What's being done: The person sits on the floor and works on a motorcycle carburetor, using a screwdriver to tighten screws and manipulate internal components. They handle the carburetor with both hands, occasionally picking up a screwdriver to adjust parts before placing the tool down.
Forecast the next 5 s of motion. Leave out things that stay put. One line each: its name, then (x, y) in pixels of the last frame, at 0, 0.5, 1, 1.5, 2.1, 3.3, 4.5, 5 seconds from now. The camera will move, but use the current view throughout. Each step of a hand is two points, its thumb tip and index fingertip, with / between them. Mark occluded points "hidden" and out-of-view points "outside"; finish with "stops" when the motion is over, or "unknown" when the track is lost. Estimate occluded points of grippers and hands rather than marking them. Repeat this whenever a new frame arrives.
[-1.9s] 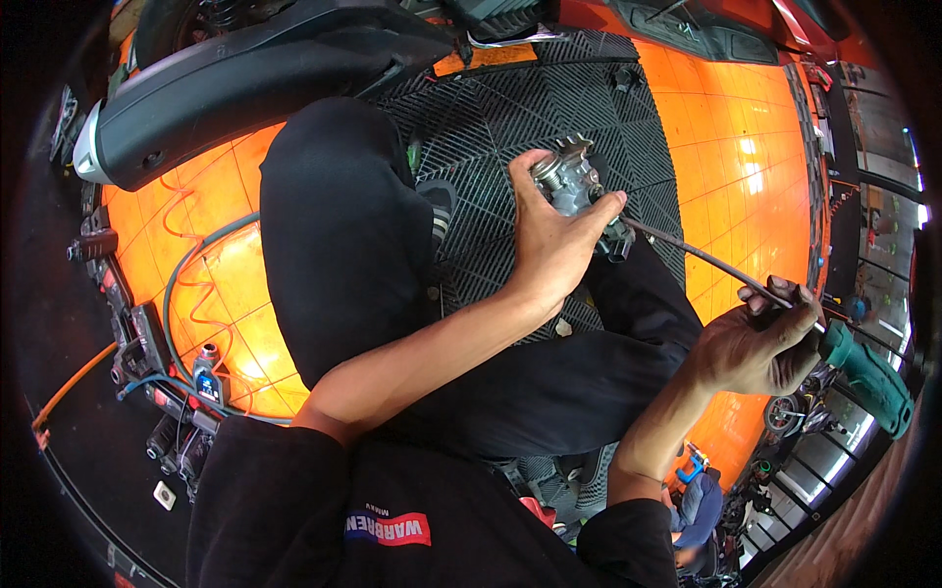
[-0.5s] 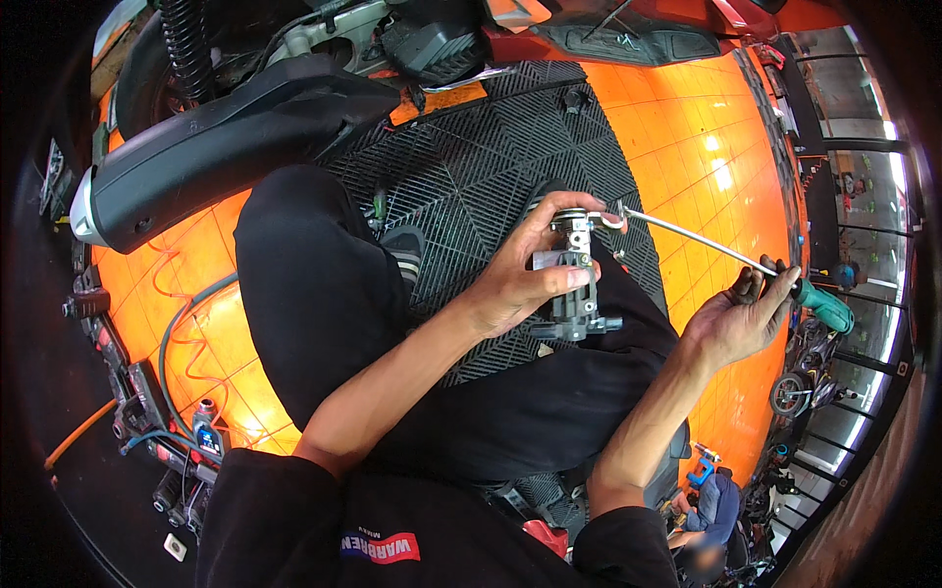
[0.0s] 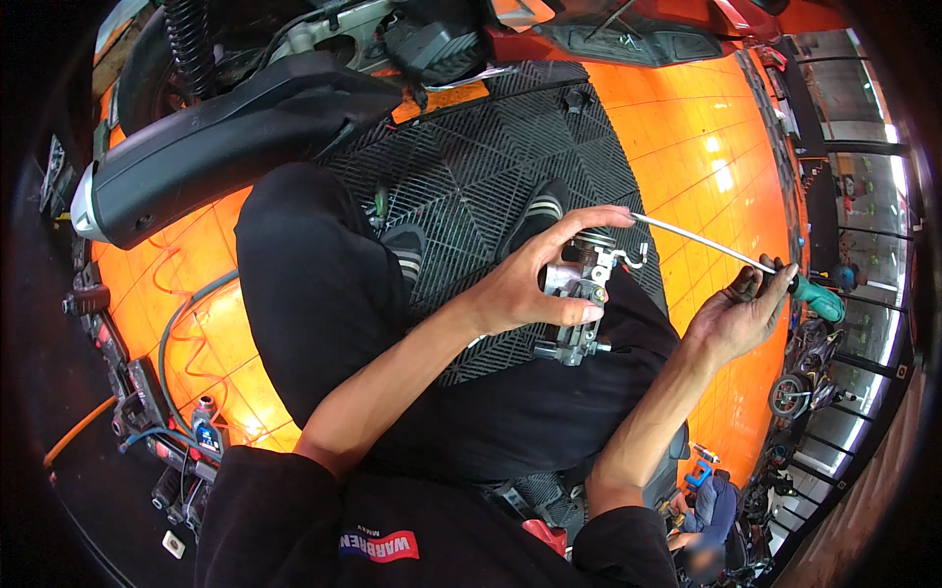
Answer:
silver metal carburetor: (581, 291) (538, 268) (489, 244) (494, 238) (520, 206) (519, 217) (515, 207) (518, 209)
long green-handled screwdriver: (757, 265) (575, 139) (477, 144) (478, 145) (618, 186) (588, 231) (745, 272) (739, 262)
left hand: (597, 322)/(624, 225) (552, 294)/(533, 253) (503, 264)/(480, 226) (508, 254)/(483, 217) (533, 210)/(507, 152) (531, 204)/(516, 163) (546, 215)/(506, 159) (549, 218)/(511, 156)
right hand: (795, 276)/(781, 259) (567, 153)/(573, 159) (473, 152)/(482, 148) (477, 152)/(486, 144) (586, 194)/(586, 196) (555, 240)/(560, 240) (788, 288)/(758, 266) (777, 275)/(746, 256)

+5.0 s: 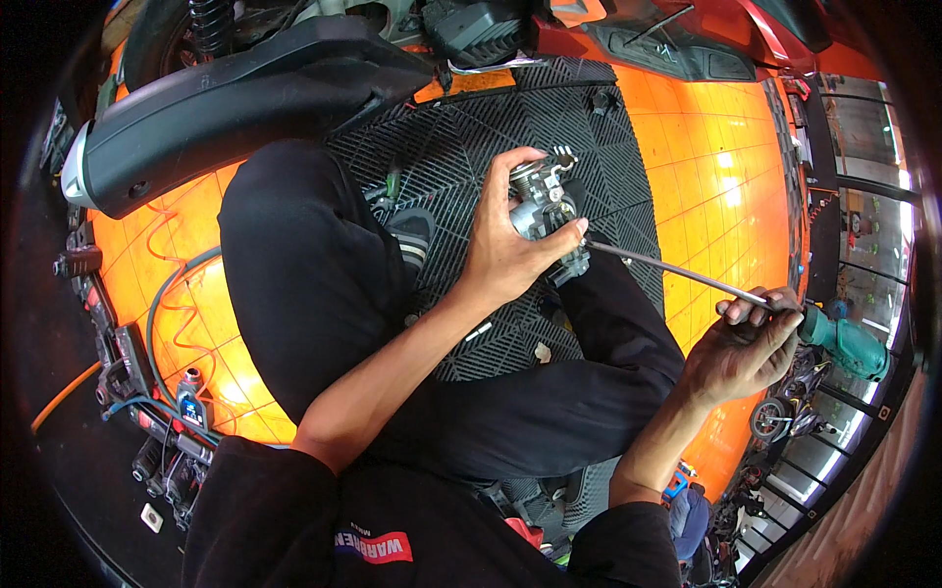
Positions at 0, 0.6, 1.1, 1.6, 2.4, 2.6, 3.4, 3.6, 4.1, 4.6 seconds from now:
silver metal carburetor: (549, 215) (547, 216) (547, 221) (548, 227) (545, 225) (539, 227) (532, 224) (533, 223) (530, 224) (541, 228)
long green-handled screwdriver: (762, 303) (760, 305) (765, 274) (751, 258) (744, 246) (742, 229) (730, 237) (726, 231) (726, 237) (737, 233)
left hand: (580, 229)/(548, 158) (575, 230)/(544, 165) (571, 237)/(541, 176) (579, 246)/(554, 189) (572, 246)/(551, 191) (567, 244)/(547, 190) (560, 238)/(540, 188) (558, 237)/(540, 186) (556, 236)/(537, 186) (568, 242)/(545, 191)
right hand: (797, 322)/(770, 298) (776, 303)/(765, 280) (729, 267)/(724, 245) (705, 256)/(716, 241) (694, 255)/(701, 228) (700, 254)/(700, 225) (691, 256)/(694, 236) (673, 264)/(688, 227) (689, 258)/(686, 240) (682, 251)/(676, 243)

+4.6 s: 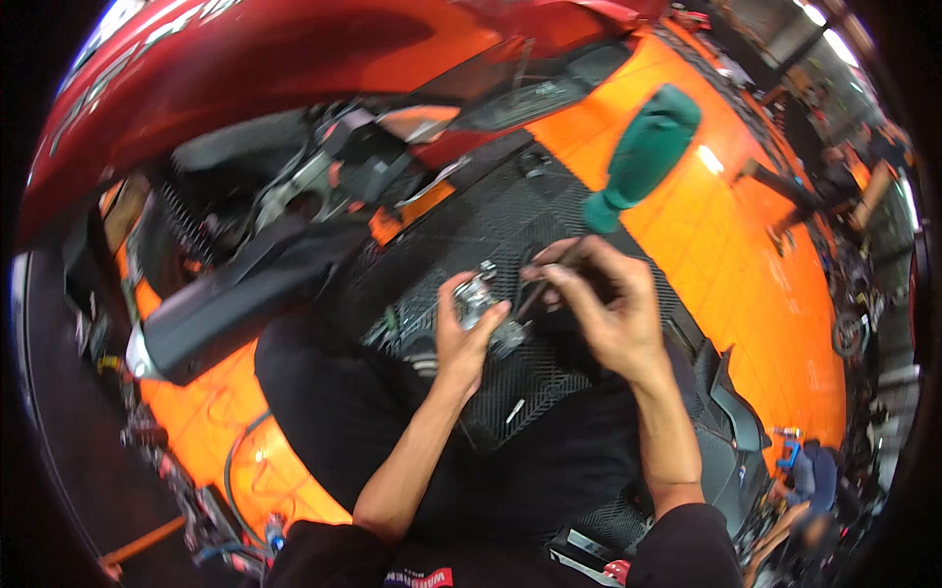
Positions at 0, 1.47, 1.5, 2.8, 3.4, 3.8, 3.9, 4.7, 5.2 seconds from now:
silver metal carburetor: (483, 307) (498, 340) (499, 338) (453, 307) (466, 295) (473, 303) (481, 308) (458, 291) (461, 293)
long green-handled screwdriver: (595, 223) (562, 161) (559, 161) (575, 182) (512, 276) (494, 291) (492, 295) (498, 285) (507, 285)
left hand: (506, 307)/(474, 277) (513, 338)/(480, 323) (514, 335)/(479, 323) (473, 295)/(441, 288) (485, 284)/(450, 267) (470, 279)/(450, 268) (472, 278)/(456, 267) (462, 277)/(438, 271) (466, 280)/(441, 272)
right hand: (552, 271)/(547, 267) (553, 168)/(558, 167) (551, 167)/(555, 165) (565, 185)/(567, 187) (502, 299)/(505, 291) (492, 313)/(491, 299) (492, 315)/(488, 299) (498, 305)/(498, 297) (508, 302)/(509, 294)

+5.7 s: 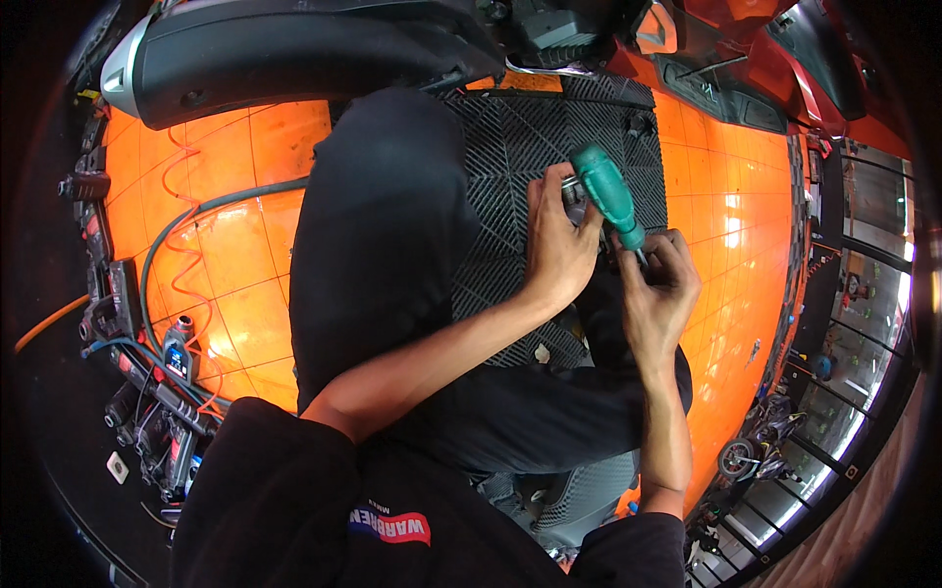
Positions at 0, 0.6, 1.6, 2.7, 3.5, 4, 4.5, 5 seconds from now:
silver metal carburetor: (580, 206) (599, 214) (605, 227) (606, 242) (609, 254) stops
long green-handled screwdriver: (631, 238) (779, 263) (771, 297) (792, 285) (793, 290) (795, 283) (792, 296) (793, 287)
left hand: (600, 205)/(575, 175) (623, 213)/(592, 179) (632, 224)/(608, 188) (635, 241)/(613, 207) (639, 252)/(620, 219) stops
right hand: (623, 249)/(633, 249) (759, 273)/(751, 255) (800, 314)/(788, 291) (782, 279)/(785, 256) (782, 278)/(780, 250) (780, 284)/(773, 251) (772, 280)/(782, 254) (767, 283)/(762, 257)

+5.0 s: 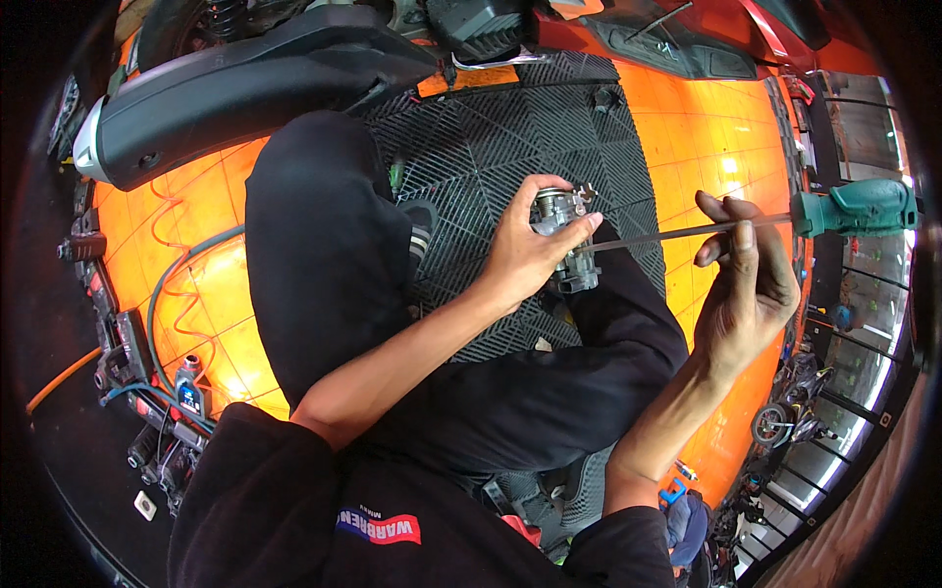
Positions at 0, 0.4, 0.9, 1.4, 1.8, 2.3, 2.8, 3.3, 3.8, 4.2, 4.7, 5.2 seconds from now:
silver metal carburetor: (565, 232) (572, 251) (570, 265) (561, 277) (564, 295) (563, 308) (557, 298) (558, 295) (561, 288) stops
long green-handled screwdriver: (768, 220) (770, 247) (765, 293) (753, 307) (758, 310) (754, 305) (746, 312) (751, 318) (769, 338) (769, 336) (770, 329) (771, 309)
left hand: (593, 223)/(573, 192) (600, 237)/(570, 195) (599, 233)/(589, 221) (589, 240)/(582, 239) (596, 261)/(589, 259) (590, 268)/(583, 269) (583, 260)/(580, 262) (588, 258)/(578, 251) (592, 252)/(590, 246) (592, 248)/(591, 246) (595, 248)/(591, 247) (587, 247)/(584, 242)
right hand: (735, 222)/(725, 194) (825, 307)/(828, 194) (876, 366)/(883, 271) (902, 341)/(901, 315) (903, 336)/(894, 307) (899, 302)/(881, 292) (897, 305)/(881, 304) (898, 338)/(878, 327) (889, 386)/(861, 379) (890, 377)/(860, 376) (894, 365)/(866, 361) (889, 367)/(902, 305)

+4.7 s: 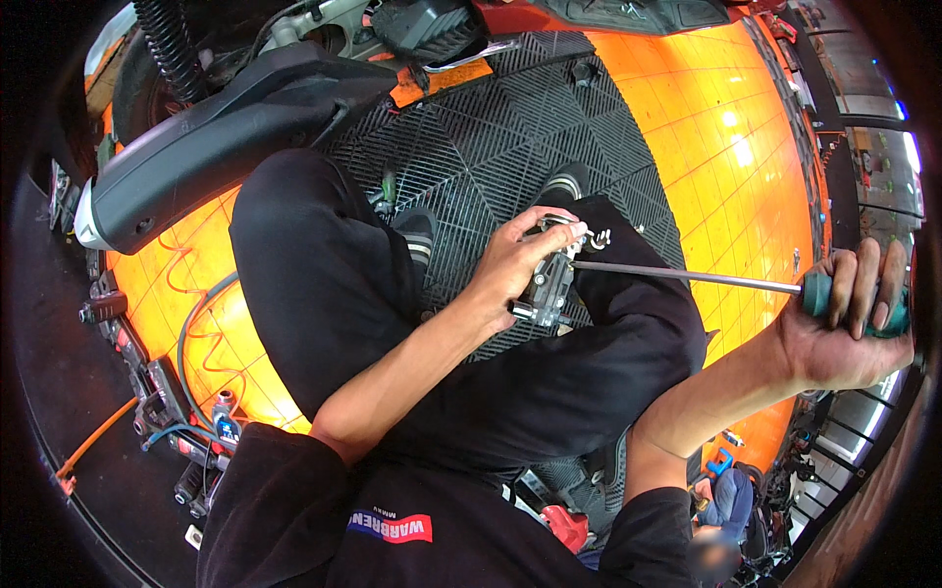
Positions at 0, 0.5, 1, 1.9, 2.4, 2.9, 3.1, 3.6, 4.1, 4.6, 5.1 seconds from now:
silver metal carburetor: (552, 273) (549, 272) (549, 275) (552, 287) (546, 280) (545, 275) (545, 275) (547, 277) (544, 271) (542, 273) (522, 290)
long green-handled screwdriver: (774, 287) (766, 265) (760, 281) (764, 294) (762, 287) (765, 327) (765, 342) (763, 337) (761, 331) (757, 345) (877, 361)
left hand: (579, 228)/(577, 227) (571, 228)/(569, 223) (574, 239)/(573, 235) (576, 245)/(575, 242) (571, 242)/(568, 236) (569, 232)/(571, 226) (568, 228)/(571, 223) (570, 229)/(575, 221) (562, 225)/(564, 224) (565, 231)/(564, 227) (550, 238)/(554, 236)

